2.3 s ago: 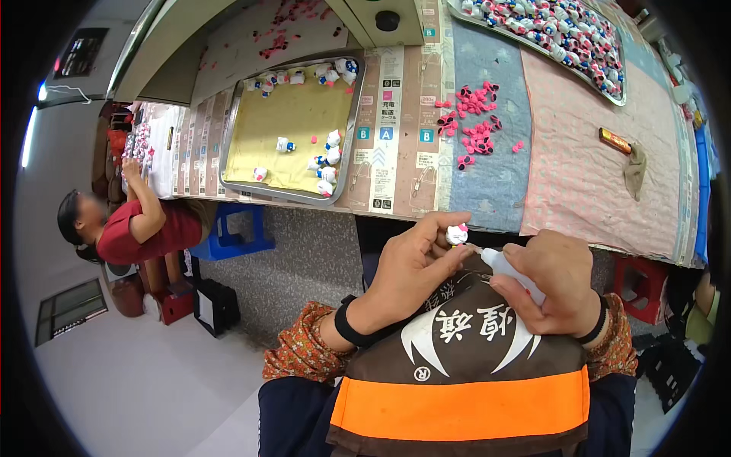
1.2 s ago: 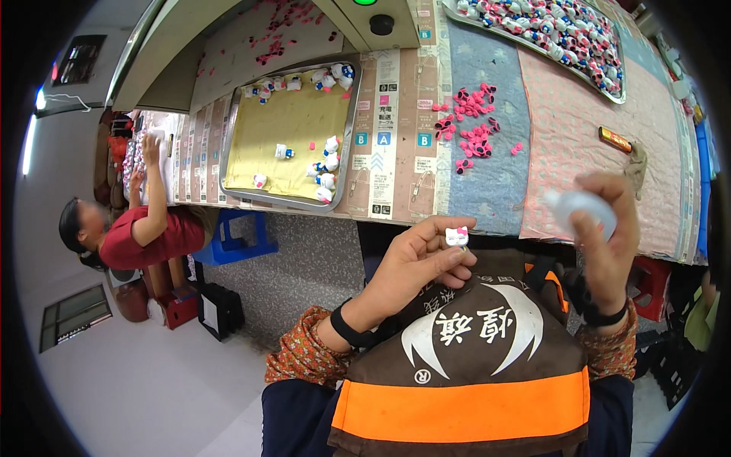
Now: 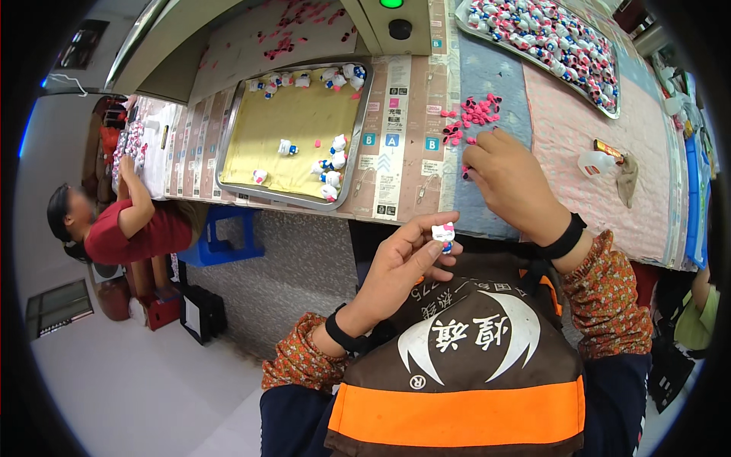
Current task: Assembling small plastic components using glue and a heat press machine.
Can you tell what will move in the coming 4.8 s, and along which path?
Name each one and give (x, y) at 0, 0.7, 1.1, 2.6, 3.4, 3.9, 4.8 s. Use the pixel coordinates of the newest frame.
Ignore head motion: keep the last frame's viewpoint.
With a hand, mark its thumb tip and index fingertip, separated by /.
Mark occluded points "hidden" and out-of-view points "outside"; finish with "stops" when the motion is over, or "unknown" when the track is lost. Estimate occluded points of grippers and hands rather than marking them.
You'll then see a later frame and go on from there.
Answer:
white cat figurine: hidden (446, 222) (446, 221) (450, 243) (449, 254) stops
tiny pink sunglasses: hidden hidden (476, 152) (452, 252) (454, 262) stops
right hand: (483, 169)/(476, 164) (485, 171)/(481, 163) (489, 167)/(489, 158) (463, 259)/(478, 252) (465, 267)/(479, 262) (462, 267)/(479, 261) (461, 266)/(473, 258)

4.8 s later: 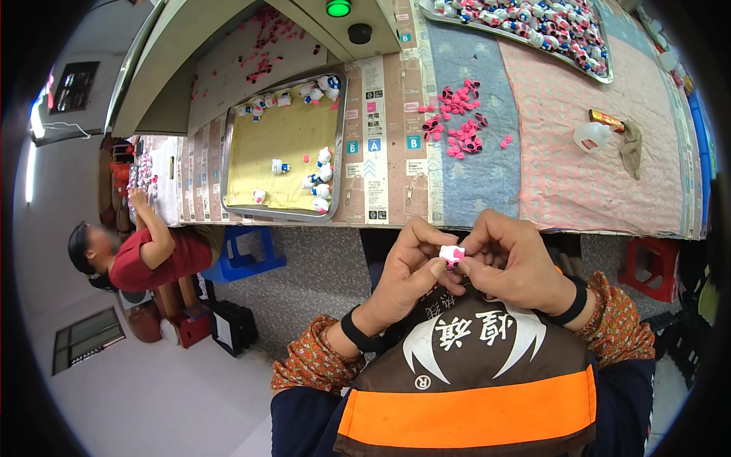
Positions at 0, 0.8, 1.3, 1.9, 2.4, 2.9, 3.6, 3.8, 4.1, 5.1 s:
white cat figurine: (451, 255) (453, 261) (456, 263) (454, 250) (457, 247) (457, 239) (454, 250) (456, 247) (456, 248) (614, 67)
tiny pink sunglasses: (452, 264) (455, 270) (458, 269) (454, 251) (458, 247) (458, 248) (458, 256) (460, 254) (460, 254) hidden
left hand: (443, 262)/(451, 242) (444, 270)/(447, 248) (449, 275)/(452, 252) (442, 254)/(448, 238) (444, 249)/(445, 236) (451, 259)/(452, 227) (446, 260)/(453, 235) (448, 256)/(453, 237) (447, 254)/(454, 236) (414, 215)/(430, 207)
right hand: (461, 266)/(474, 258) (460, 275)/(474, 257) (461, 275)/(478, 260) (471, 243)/(472, 246) (467, 241)/(467, 245) (468, 251)/(463, 233) (467, 263)/(475, 248) (467, 260)/(476, 246) (465, 262)/(476, 247) (609, 67)/(616, 71)

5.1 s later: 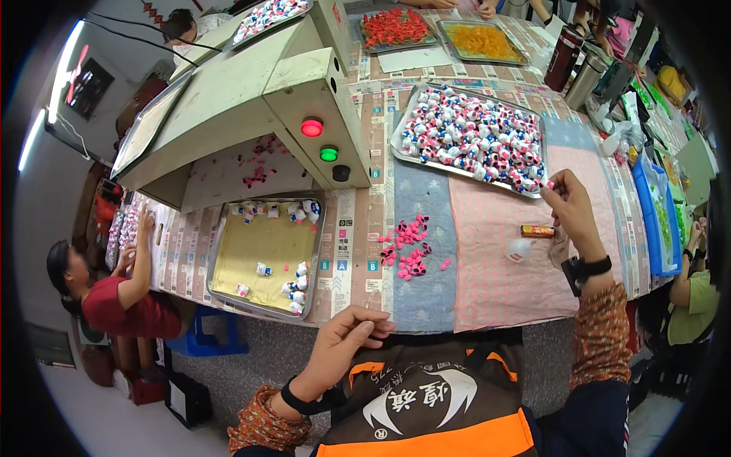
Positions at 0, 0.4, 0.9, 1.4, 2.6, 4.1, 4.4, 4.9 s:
translucent glue bottle: (520, 249) (520, 249) (522, 250) (515, 253) (431, 357) (436, 351) (437, 351) (504, 269)
white cat figurine: (298, 215) (298, 215) (298, 215) hidden (386, 332) (393, 338) stops
left hand: (371, 323)/(383, 317) (307, 305)/(318, 299) (250, 230)/(256, 223) (310, 215)/(304, 204) (392, 343)/(396, 322) (398, 346)/(404, 333) (399, 347)/(407, 335) (399, 346)/(412, 333)
right hand: (543, 188)/(550, 188) (536, 175)/(540, 173) (551, 244)/(540, 222) (522, 257)/(522, 236) (434, 365)/(434, 342) (435, 359)/(440, 338) (432, 359)/(436, 338) (503, 272)/(508, 250)

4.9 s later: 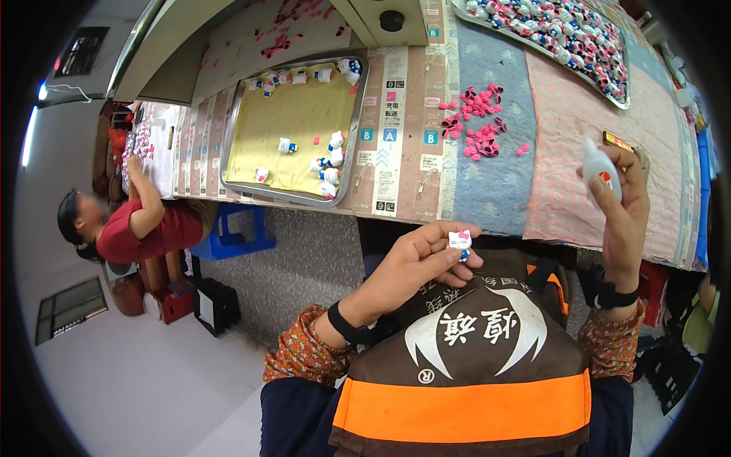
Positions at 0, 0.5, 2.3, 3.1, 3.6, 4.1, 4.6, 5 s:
translucent glue bottle: (600, 174) (611, 159) stops
white cat figurine: (460, 242) (459, 237) (456, 228) (460, 242) (462, 244) (464, 243) (465, 243) (468, 250)
tiny pink sunglasses: hidden hidden (456, 242) (457, 250) (461, 252) (464, 251) (464, 253) (467, 260)
left hand: (459, 249)/(474, 233) (457, 247)/(467, 225) (454, 250)/(454, 213) (455, 253)/(463, 226) (454, 254)/(464, 229) (455, 249)/(460, 231) (454, 248)/(455, 234) (455, 255)/(458, 240)
right hand: (595, 178)/(598, 154) (612, 164)/(619, 138) (475, 248)/(477, 238) (477, 258)/(488, 253) (476, 256)/(492, 248) (472, 254)/(481, 244) (473, 254)/(478, 243) (474, 261)/(484, 248)

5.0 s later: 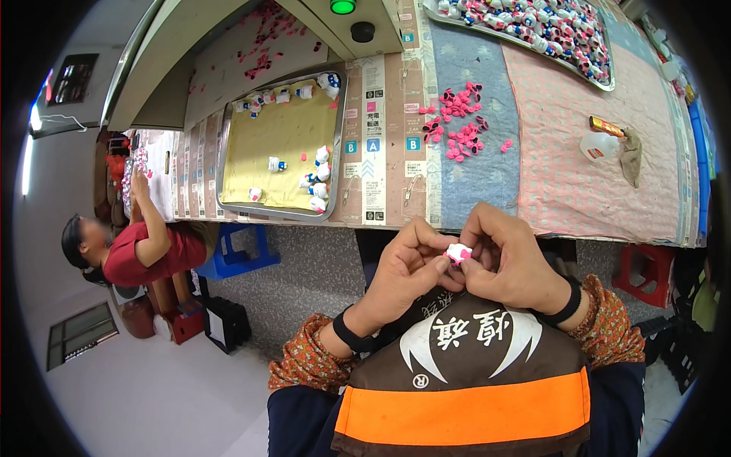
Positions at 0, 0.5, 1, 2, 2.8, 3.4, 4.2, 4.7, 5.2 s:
translucent glue bottle: (598, 145) (598, 145) (598, 145) (598, 145) (601, 147) (608, 165) (532, 267) (516, 265) (529, 265)
white cat figurine: (458, 252) (459, 257) (452, 244) (493, 5) hidden hidden hidden hidden hidden
white cat figurine: (282, 96) (282, 96) (282, 96) (282, 96) (282, 96) (281, 97) (451, 225) (455, 232) (454, 232)
tiny pink sunglasses: (458, 262) (459, 265) (450, 244) hidden hidden hidden hidden hidden hidden
left hand: (446, 258)/(448, 243) (447, 260)/(450, 247) (436, 239)/(453, 224) (502, 14)/(492, 1) (279, 97)/(278, 98) (291, 102)/(283, 91) (460, 245)/(455, 214) (461, 251)/(459, 220) (459, 251)/(461, 221)
right hand: (464, 263)/(474, 248) (465, 265)/(478, 253) (467, 255)/(472, 244) (561, 223)/(559, 222) (599, 160)/(606, 127) (600, 165)/(604, 137) (513, 277)/(524, 249) (499, 275)/(507, 249) (509, 275)/(519, 247)

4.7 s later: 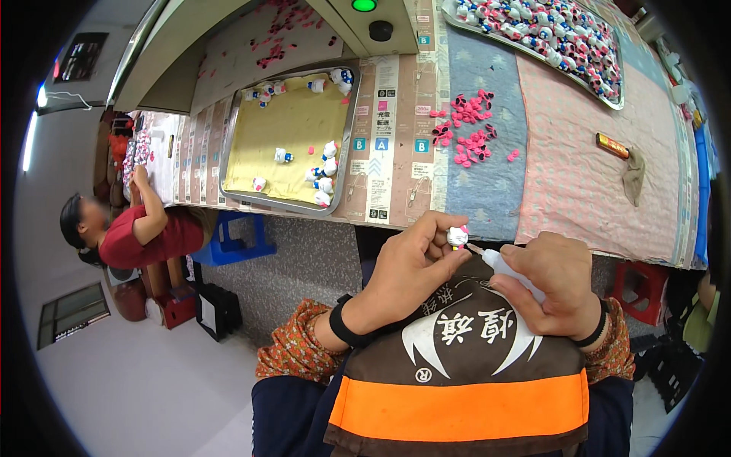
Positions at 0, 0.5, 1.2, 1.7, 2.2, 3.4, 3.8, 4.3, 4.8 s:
translucent glue bottle: (515, 273) (527, 274) (583, 199) (595, 167) stops
white cat figurine: (457, 236) (456, 236) (458, 237) (453, 238) (438, 232) (433, 237) (432, 235) (446, 243) (453, 246)
tiny pink sunglasses: hidden hidden hidden hidden hidden (484, 168) (487, 170) (451, 253) (456, 255)
left hand: (461, 255)/(461, 224) (460, 255)/(463, 225) (460, 253)/(466, 228) (451, 251)/(461, 225) (435, 243)/(447, 216) (434, 247)/(445, 220) (432, 245)/(441, 217) (444, 260)/(449, 226) (447, 264)/(454, 231)
right hand: (498, 281)/(508, 257) (507, 282)/(519, 256) (579, 201)/(586, 169) (603, 173)/(615, 139) (495, 158)/(506, 151) (497, 167)/(492, 158) (502, 176)/(500, 168) (467, 258)/(471, 250) (470, 257)/(482, 253)

